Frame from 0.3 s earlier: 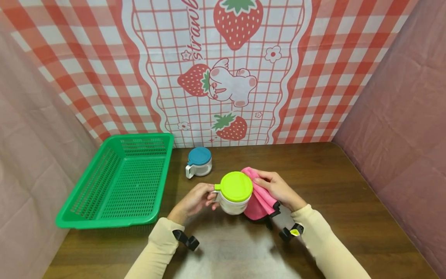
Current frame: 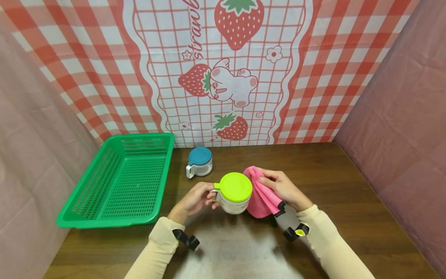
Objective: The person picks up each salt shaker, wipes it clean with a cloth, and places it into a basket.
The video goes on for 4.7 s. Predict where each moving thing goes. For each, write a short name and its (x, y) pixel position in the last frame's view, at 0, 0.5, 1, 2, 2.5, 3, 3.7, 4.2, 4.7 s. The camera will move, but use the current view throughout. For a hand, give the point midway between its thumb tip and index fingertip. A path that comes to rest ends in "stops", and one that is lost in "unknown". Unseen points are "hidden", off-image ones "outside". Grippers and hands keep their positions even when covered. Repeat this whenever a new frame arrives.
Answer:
salt shaker with lime green lid: (235, 193) (236, 196) (239, 205) (242, 214) (243, 213) (241, 209) (234, 198) (230, 192) (232, 196)
left hand: (216, 192) (217, 193) (219, 196) (223, 199) (224, 198) (222, 196) (216, 189) (212, 186) (213, 189)
right hand: (259, 173) (256, 179) (253, 181) (237, 188) (237, 187) (241, 182) (248, 172) stops

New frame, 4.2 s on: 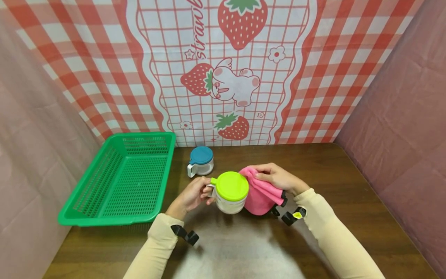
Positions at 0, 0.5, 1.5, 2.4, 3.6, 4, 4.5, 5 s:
salt shaker with lime green lid: (231, 192) (233, 196) (244, 217) (238, 200) (230, 178) (228, 175) (222, 168) (216, 168)
pink cloth with black trim: (261, 192) (261, 193) (260, 199) (259, 196) (256, 195) (256, 195) (250, 197) (245, 202)
left hand: (213, 185) (215, 189) (225, 199) (219, 189) (212, 178) (212, 176) (208, 174) (204, 174)
right hand: (253, 173) (251, 175) (240, 190) (246, 176) (255, 169) (255, 170) (249, 173) (241, 180)

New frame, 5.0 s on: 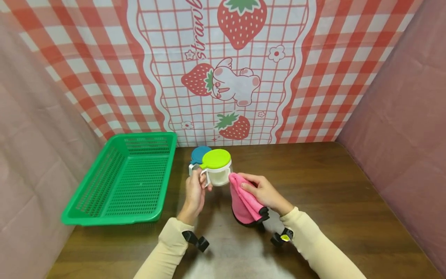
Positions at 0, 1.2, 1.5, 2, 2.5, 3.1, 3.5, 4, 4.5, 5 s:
salt shaker with lime green lid: (217, 167) (225, 174) (227, 175) (229, 178) (230, 181) (231, 183) (232, 185) (235, 189) (239, 194) (240, 196)
pink cloth with black trim: (246, 201) (262, 186) (263, 180) (254, 175) (253, 177) (251, 177) stops
left hand: (205, 174) (211, 178) (212, 179) (215, 181) (217, 182) (219, 184) (221, 185) (223, 189) (225, 192) (225, 193)
right hand: (242, 180) (259, 167) (260, 164) (251, 173) (250, 178) (248, 180) (246, 181) (245, 181) (245, 179) (248, 177)

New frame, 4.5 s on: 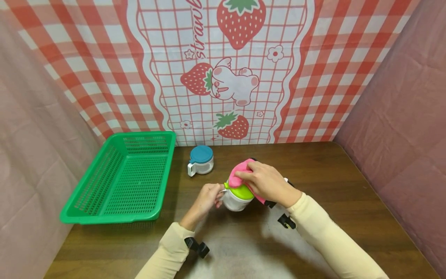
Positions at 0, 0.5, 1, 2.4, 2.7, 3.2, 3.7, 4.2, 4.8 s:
salt shaker with lime green lid: (238, 193) (239, 195) (237, 193) (230, 187) (232, 187) (236, 190) (240, 193) stops
pink cloth with black trim: (245, 176) (248, 177) (251, 178) (252, 182) (251, 181) (248, 180) (247, 177) (248, 177) (251, 179)
left hand: (224, 191) (224, 192) (222, 191) (217, 185) (219, 186) (224, 189) stops

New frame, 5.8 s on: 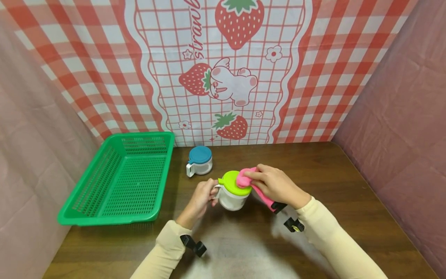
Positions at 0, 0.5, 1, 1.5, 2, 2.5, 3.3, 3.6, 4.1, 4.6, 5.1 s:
salt shaker with lime green lid: (234, 191) (230, 186) (228, 183) (226, 184) (227, 185) (227, 185) (231, 189) (234, 191) (235, 194) stops
pink cloth with black trim: (255, 186) (253, 186) (251, 188) (245, 190) (245, 186) (250, 192) (255, 194) (255, 192) (252, 191) (251, 191) (256, 195)
right hand: (251, 180) (249, 178) (245, 179) (238, 183) (239, 184) (245, 182) (247, 179) (248, 177) (244, 178) (243, 185) (247, 190)

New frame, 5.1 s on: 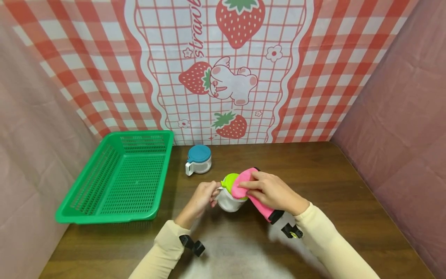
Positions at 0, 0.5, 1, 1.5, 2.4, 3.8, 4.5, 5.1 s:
salt shaker with lime green lid: (231, 193) (228, 189) (226, 186) (224, 182) (219, 173) (196, 154) (165, 141) (141, 134)
pink cloth with black trim: (255, 195) (256, 195) (256, 194) (260, 193) (264, 194) (268, 196) stops
left hand: (221, 189) (217, 187) (214, 185) (211, 182) (205, 178) (180, 157) (149, 146) (128, 138)
right hand: (246, 190) (250, 189) (250, 186) (254, 184) (260, 183) (265, 185) stops

